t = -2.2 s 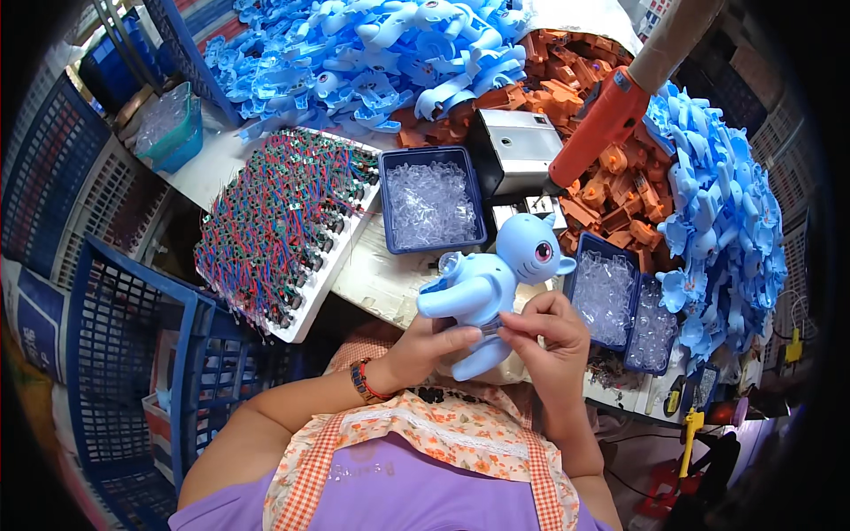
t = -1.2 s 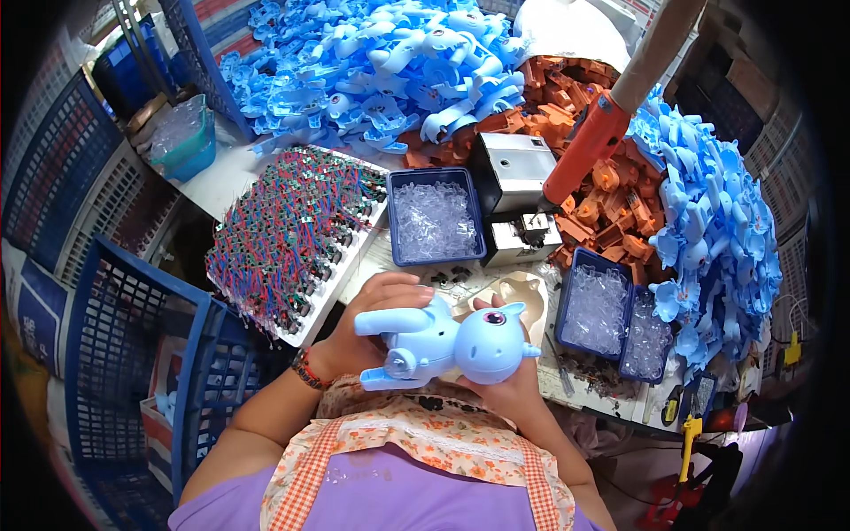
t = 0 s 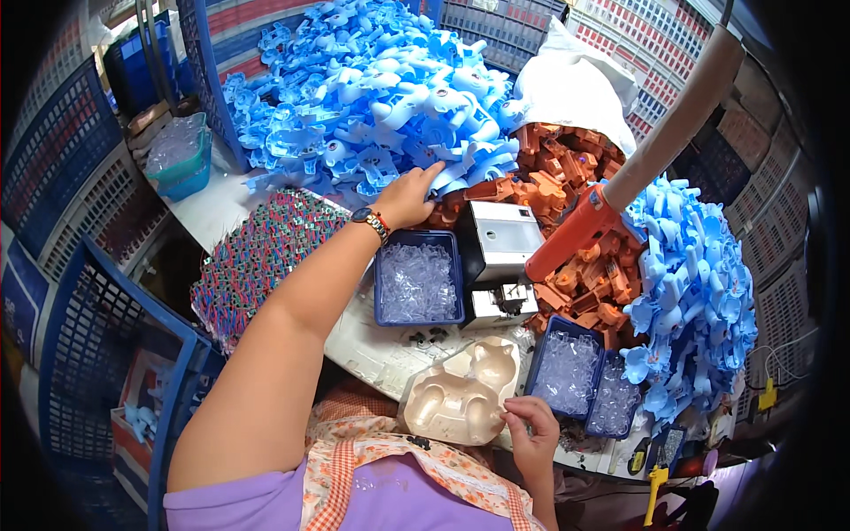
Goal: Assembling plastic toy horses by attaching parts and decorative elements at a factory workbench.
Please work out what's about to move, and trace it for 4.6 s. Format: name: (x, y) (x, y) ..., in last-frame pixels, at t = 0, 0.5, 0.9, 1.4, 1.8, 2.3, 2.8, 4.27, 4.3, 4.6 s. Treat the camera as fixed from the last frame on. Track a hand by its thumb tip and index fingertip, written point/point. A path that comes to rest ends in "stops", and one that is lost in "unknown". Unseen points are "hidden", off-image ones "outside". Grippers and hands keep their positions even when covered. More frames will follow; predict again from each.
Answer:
blue horse half shell: (467, 165) (475, 162) (437, 297) (459, 397) stops
orange plastic gearbox: hidden hidden hidden hidden (574, 274) (501, 376) (485, 403) (480, 389) (479, 390) (448, 404)
left hand: (429, 203)/(441, 166) (432, 194)/(452, 158) (390, 321)/(404, 291) (425, 382)/(438, 357) (418, 399)/(437, 384) (470, 396)/(480, 356) (470, 407)/(482, 389) (446, 400)/(446, 372) (440, 389)/(439, 362) (320, 263)/(321, 251)
right hand: (507, 417)/(507, 408) (491, 415)/(490, 406) (511, 414)/(524, 395) (579, 299)/(578, 289) (581, 277)/(579, 265) (519, 378)/(522, 367) (494, 398)/(501, 390) (624, 436)/(626, 425) (637, 446)/(641, 433) (658, 480)/(656, 468)

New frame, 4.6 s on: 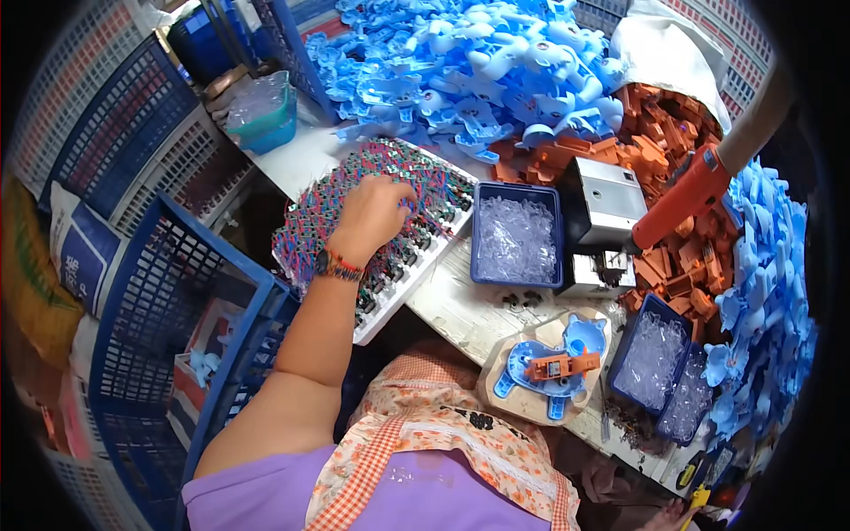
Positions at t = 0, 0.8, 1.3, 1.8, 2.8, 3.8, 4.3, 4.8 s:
small wired circuit with speaker: hidden hidden (448, 203) (467, 220) (504, 327) (505, 336) (525, 331) (521, 351)
yellow soldering gun: (697, 502) (706, 499) hidden (705, 477) (623, 410) (552, 343) (589, 316) (590, 309)
left hand: (411, 213)/(414, 201) (444, 186)/(443, 183) (435, 203)/(440, 196) (437, 242)/(450, 226) (486, 324)/(496, 323) (488, 340)/(497, 326) (509, 346)/(513, 340) (513, 351)/(511, 346)

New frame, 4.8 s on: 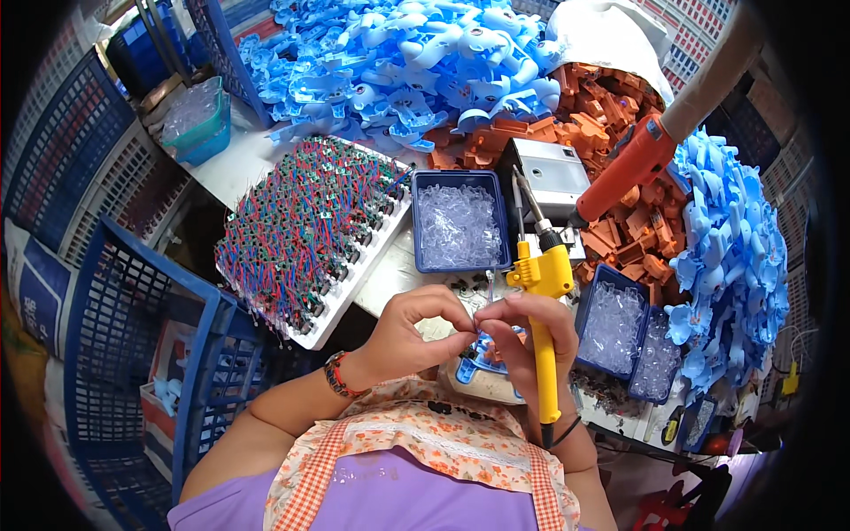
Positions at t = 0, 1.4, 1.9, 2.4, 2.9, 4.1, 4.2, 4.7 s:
small wired circuit with speaker: (478, 337) (450, 343) (452, 354) (457, 355) (451, 355) hidden hidden hidden
yellow soldering gun: (543, 289) (596, 428) (553, 432) (543, 431) (543, 429) (523, 431) stops
left hand: (469, 338)/(467, 333) (469, 349)/(466, 343) (468, 356)/(469, 352) (470, 354)/(471, 351) (463, 355)/(468, 351) (475, 352)/(481, 346) stops
right hand: (486, 328)/(506, 298) (599, 434)/(623, 415) (536, 442)/(573, 427) (526, 443)/(557, 428) (520, 440)/(559, 428) (498, 437)/(530, 435) (498, 435)/(528, 433) (496, 436)/(522, 440)

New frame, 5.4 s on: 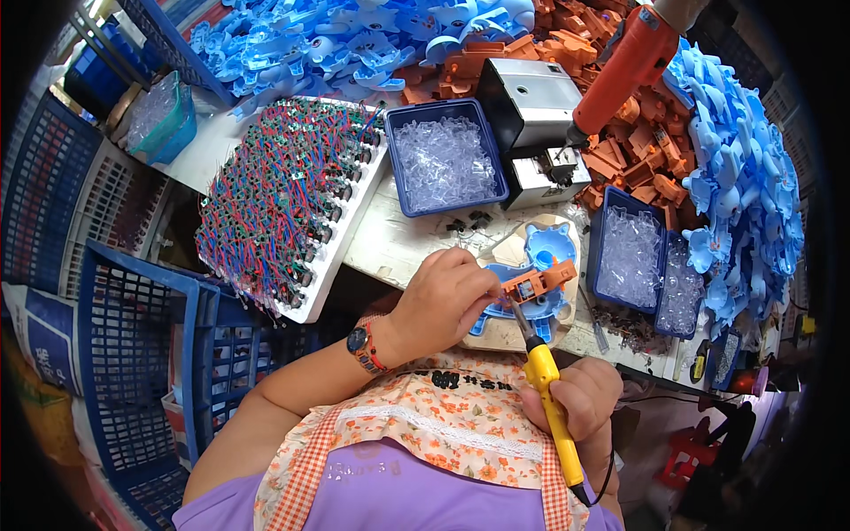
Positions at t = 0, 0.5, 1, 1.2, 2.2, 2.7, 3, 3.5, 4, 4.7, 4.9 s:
yellow soldering gun: (547, 381) (544, 381) (543, 381) (548, 383) (590, 373) (587, 349) (584, 346) (583, 346) (589, 344) (602, 348) (622, 351)
right hand: (521, 388)/(554, 385) (519, 389)/(550, 389) (519, 390)/(549, 391) (520, 390)/(552, 387) (568, 387)/(610, 373) (569, 359)/(608, 342) (565, 356)/(604, 340) (564, 353)/(601, 337) (568, 354)/(606, 338) (586, 356)/(624, 341) (607, 360)/(644, 347)

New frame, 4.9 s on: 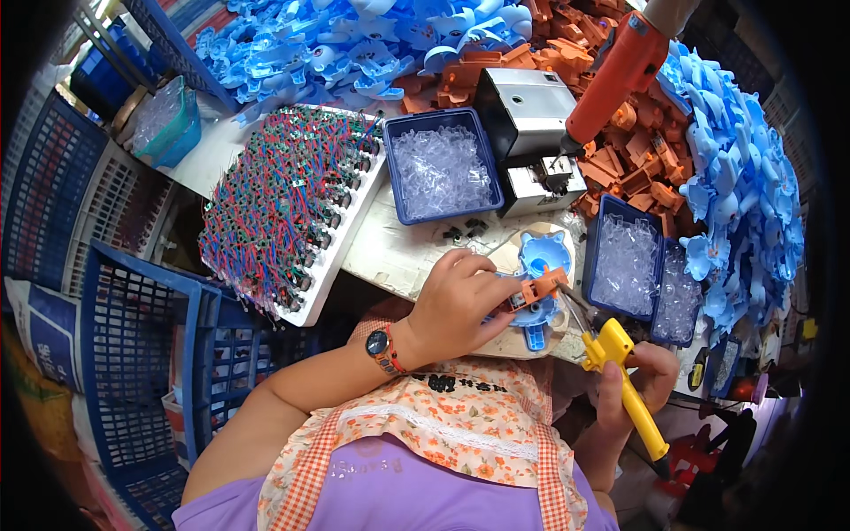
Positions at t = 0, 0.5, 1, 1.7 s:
left hand: (509, 314)/(517, 286) (434, 254)/(440, 238) (439, 279)/(459, 262) (425, 278)/(434, 267)
right hand: (600, 367)/(637, 354) (620, 366)/(650, 352) (625, 369)/(651, 354) (619, 373)/(647, 356)

